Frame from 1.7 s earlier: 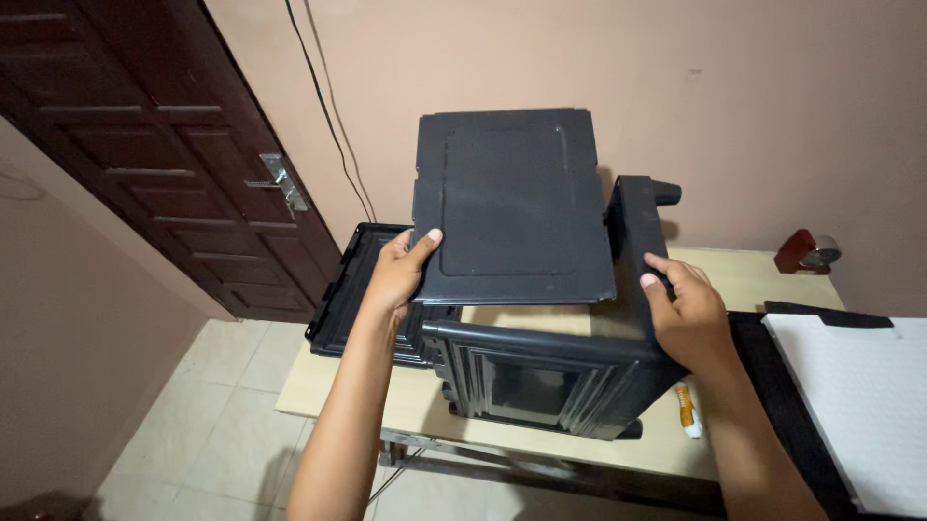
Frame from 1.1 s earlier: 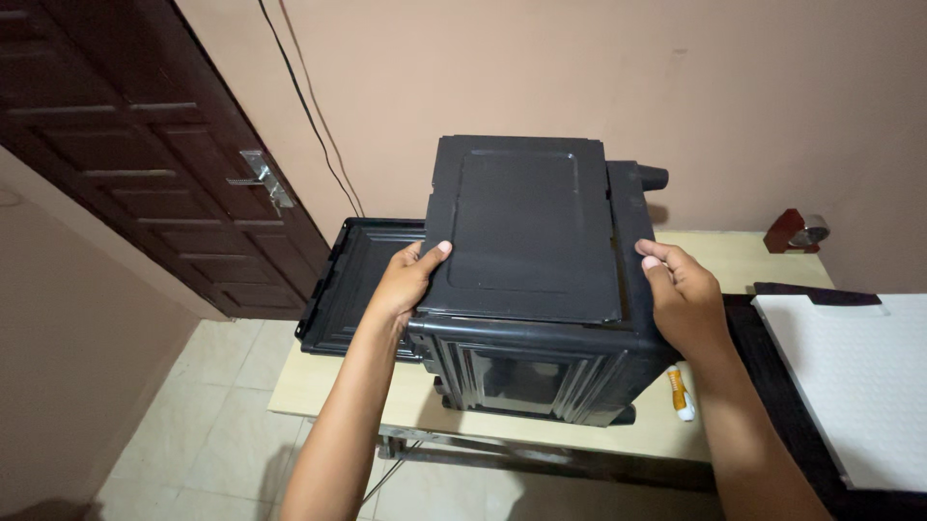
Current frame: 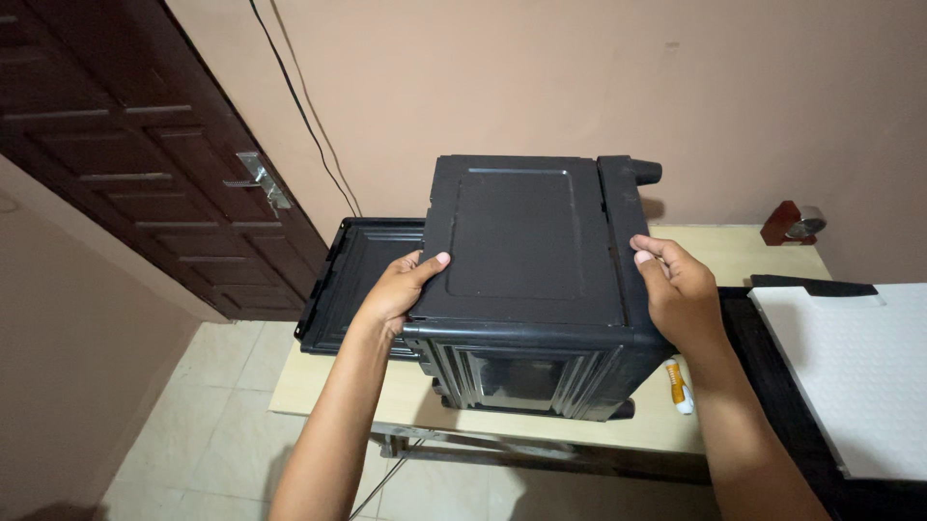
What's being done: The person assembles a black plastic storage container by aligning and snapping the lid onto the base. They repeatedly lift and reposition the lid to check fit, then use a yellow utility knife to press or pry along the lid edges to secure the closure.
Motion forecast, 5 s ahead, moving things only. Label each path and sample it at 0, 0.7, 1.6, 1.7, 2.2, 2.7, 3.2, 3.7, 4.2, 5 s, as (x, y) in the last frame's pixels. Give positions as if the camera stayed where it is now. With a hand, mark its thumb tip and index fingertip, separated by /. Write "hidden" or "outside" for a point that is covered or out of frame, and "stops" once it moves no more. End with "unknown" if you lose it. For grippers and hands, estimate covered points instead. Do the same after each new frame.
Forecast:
black plastic cabinet base with legs and side wall: (633, 282) (635, 277) (632, 265) stops
left hand: (445, 255)/(451, 260) (452, 260)/(458, 262) (455, 267)/(460, 266) (454, 267)/(460, 265) (453, 264)/(460, 263) (453, 263)/(455, 264) (453, 262)/(455, 265) (455, 267)/(457, 269) (455, 267)/(455, 265) (440, 310)/(416, 298)
right hand: (641, 255)/(633, 239) (639, 261)/(640, 247) (510, 347)/(527, 303) (509, 349)/(527, 304) (608, 332)/(652, 264) (605, 342)/(650, 277) (601, 345)/(644, 282) (604, 345)/(645, 279) (610, 349)/(648, 277) (611, 345)/(667, 267)

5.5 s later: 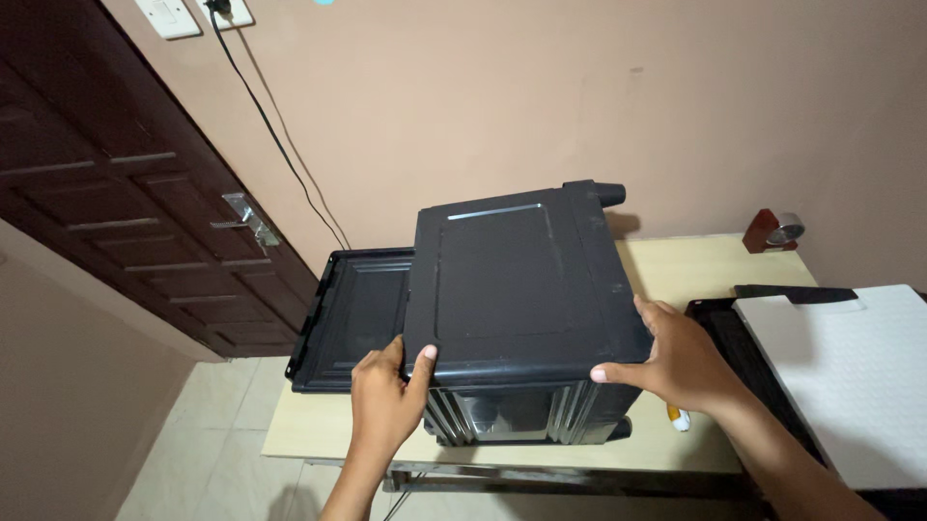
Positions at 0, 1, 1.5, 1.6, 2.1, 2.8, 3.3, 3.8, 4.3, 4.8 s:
flat black plastic panel: (501, 278) (504, 264) (515, 248) (519, 254) (517, 324) (533, 377) (524, 389) (528, 385) (533, 388) (510, 381)
black plastic cabinet base with legs and side wall: (611, 289) (619, 278) (627, 247) (630, 252) (612, 232) (616, 264) (611, 272) (616, 278) (622, 279) (601, 266)
left hand: (433, 348)/(401, 335) (431, 340)/(422, 320) (449, 354)/(429, 320) (452, 358)/(430, 325) (463, 388)/(441, 366) (480, 412)/(461, 397) (476, 418)/(450, 392) (489, 410)/(441, 382) (490, 408)/(442, 381) (413, 403)/(374, 393)
right hand: (594, 376)/(641, 302) (577, 230)/(594, 225) (616, 200)/(617, 188) (623, 208)/(631, 193) (612, 303)/(632, 290) (619, 376)/(644, 368) (608, 397)/(638, 383) (613, 397)/(640, 378) (623, 399)/(649, 379) (601, 451)/(616, 436)

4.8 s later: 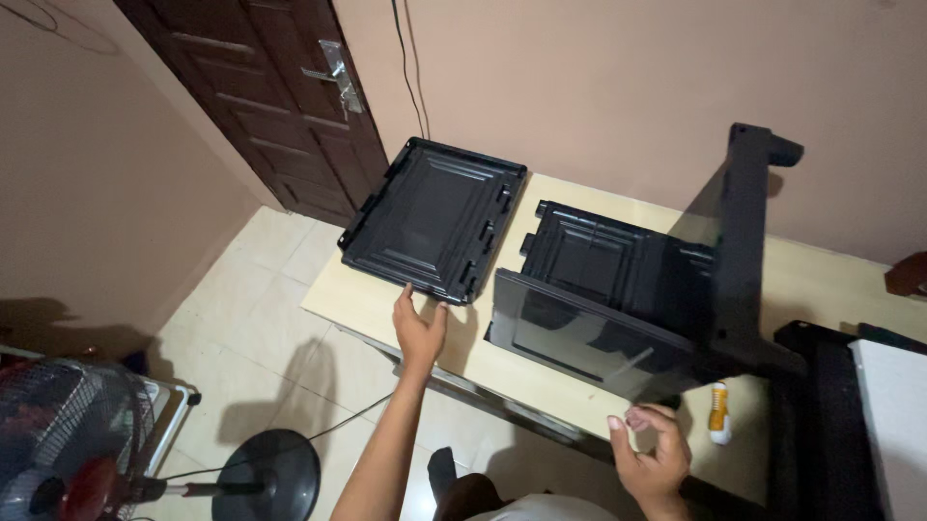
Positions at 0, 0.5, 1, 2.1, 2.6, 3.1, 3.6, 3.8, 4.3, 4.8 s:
ribbed black panel with tabs: (435, 217) (435, 220) (430, 216) (410, 146) (412, 77) (523, 53) (608, 94) (594, 110) (609, 103) (592, 104)
left hand: (442, 307)/(408, 285) (418, 275)/(425, 284) (420, 274)/(424, 280) (387, 236)/(394, 223) (386, 204)/(394, 183) (466, 218)/(480, 197) (414, 178)/(439, 154) (455, 183)/(465, 158) (459, 185)/(466, 164) (450, 189)/(456, 165)
right hand: (615, 417)/(637, 410) (533, 387)/(545, 383) (495, 372)/(505, 368) (486, 371)/(496, 358) (520, 250)/(546, 206) (596, 191)/(596, 197) (690, 205)/(684, 216) (680, 220)/(676, 224) (685, 241)/(686, 228) (677, 243)/(685, 226)

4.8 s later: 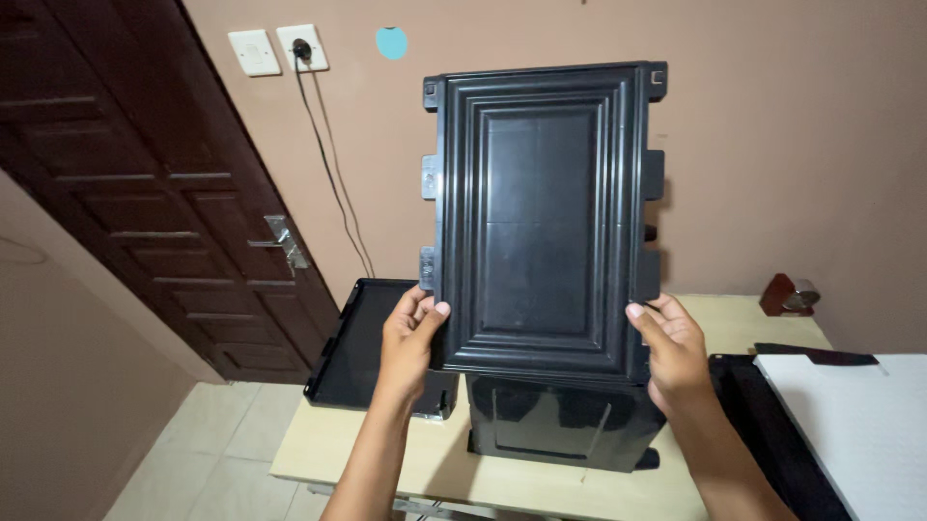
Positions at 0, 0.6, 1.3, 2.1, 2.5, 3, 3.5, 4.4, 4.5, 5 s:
black plastic cabinet base with legs and side wall: (645, 420) (645, 420) (645, 420) (645, 420) (645, 420) (636, 300) (657, 309) (664, 304) stops
ribbed black panel with tabs: (539, 224) (542, 216) (481, 200) (533, 320) (525, 342) (507, 271) (540, 289) stops
left hand: (444, 307)/(443, 287) (444, 312)/(440, 287) (442, 313)/(441, 300) (364, 300)/(365, 277) (426, 328)/(431, 325) (430, 290)/(437, 297) (471, 296)/(472, 309) stops
right hand: (634, 313)/(634, 299) (633, 299)/(630, 295) (653, 317)/(606, 286) (669, 283)/(637, 264) (647, 268)/(601, 263) (661, 304)/(658, 288) (662, 343)/(674, 323) stops

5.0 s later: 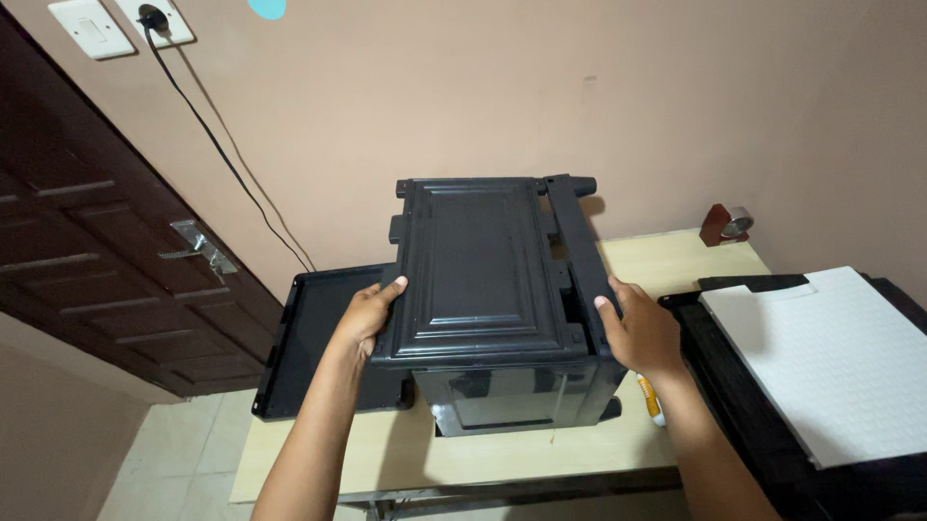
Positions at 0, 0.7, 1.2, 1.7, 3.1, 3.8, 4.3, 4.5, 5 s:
left hand: (403, 278)/(407, 291) (406, 279)/(410, 289) (411, 277)/(389, 287) (410, 281)/(409, 288) (415, 280)/(413, 267) (416, 288)/(404, 277) (416, 291)/(411, 285) (415, 296)/(416, 291) (416, 295)/(418, 293)
right hand: (602, 300)/(613, 277) (604, 303)/(610, 278) (602, 306)/(611, 280) (598, 315)/(608, 275) (599, 371)/(610, 277) (595, 338)/(606, 275) stops

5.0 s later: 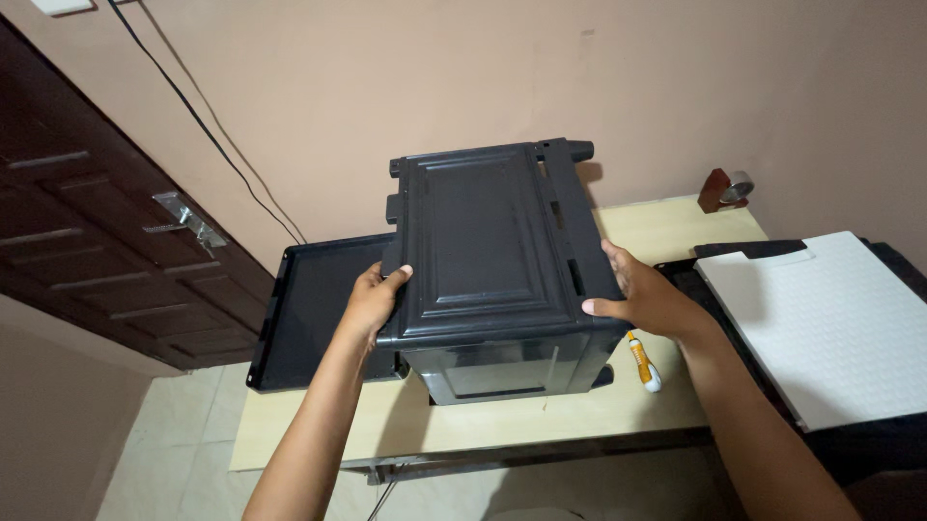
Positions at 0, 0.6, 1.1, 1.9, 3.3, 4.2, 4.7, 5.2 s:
flat black plastic panel: (487, 369) (486, 366) (487, 366) (498, 371) (496, 365) (502, 366) (499, 368) (515, 367)
left hand: (408, 267)/(410, 265) (407, 266)/(409, 262) (408, 272)/(377, 275) (408, 303)/(386, 295) (419, 292)/(395, 284) (422, 289)/(395, 278) (421, 290)/(395, 281) (427, 294)/(402, 287)
right hand: (586, 306)/(605, 243) (586, 305)/(605, 243) (588, 304)/(606, 243) (581, 309)/(601, 245) (537, 141)/(532, 150) (541, 146)/(528, 149) (545, 148)/(530, 151) (538, 142)/(528, 143)

